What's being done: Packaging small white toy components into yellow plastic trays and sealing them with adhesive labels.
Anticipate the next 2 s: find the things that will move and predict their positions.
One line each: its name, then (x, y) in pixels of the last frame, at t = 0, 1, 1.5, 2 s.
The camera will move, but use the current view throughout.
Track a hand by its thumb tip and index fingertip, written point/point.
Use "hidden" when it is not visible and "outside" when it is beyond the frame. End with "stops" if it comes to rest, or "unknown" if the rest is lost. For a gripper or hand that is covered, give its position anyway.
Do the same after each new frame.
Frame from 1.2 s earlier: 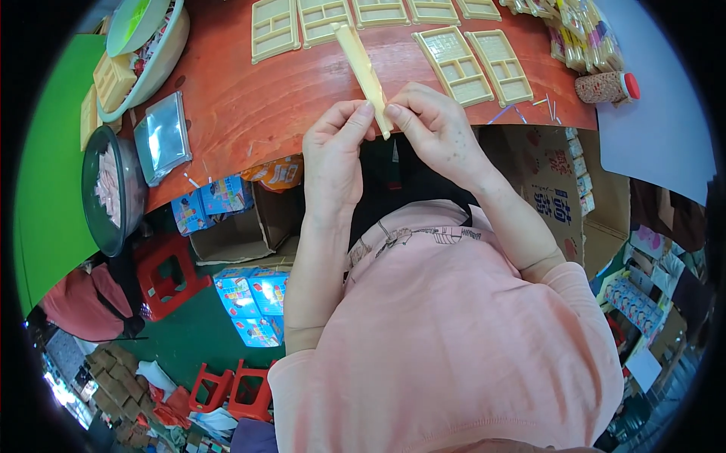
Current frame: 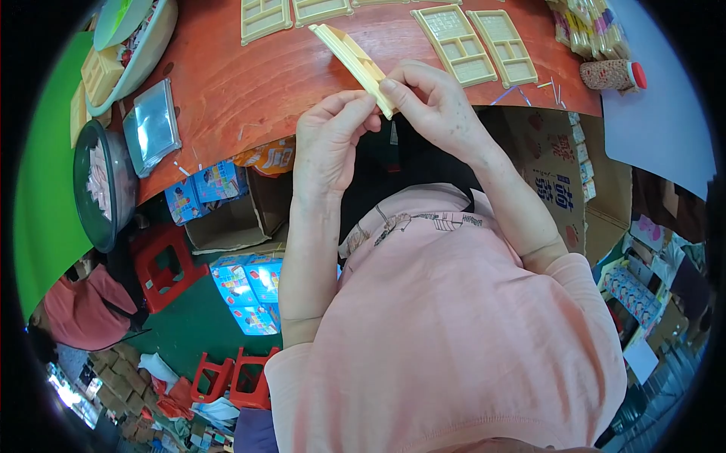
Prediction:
yellow plastic compartment tray: (351, 70) (344, 80) (349, 59) (349, 55)
yellow plastic compartment tray: (362, 63) (405, 44) (409, 53) (409, 53)
left hand: (368, 98)/(372, 94) (308, 97)/(316, 109) (355, 125)/(335, 101) (389, 107)/(362, 81)
right hand: (386, 86)/(390, 96) (398, 76)/(411, 80) (484, 68)/(496, 50) (475, 67)/(487, 44)

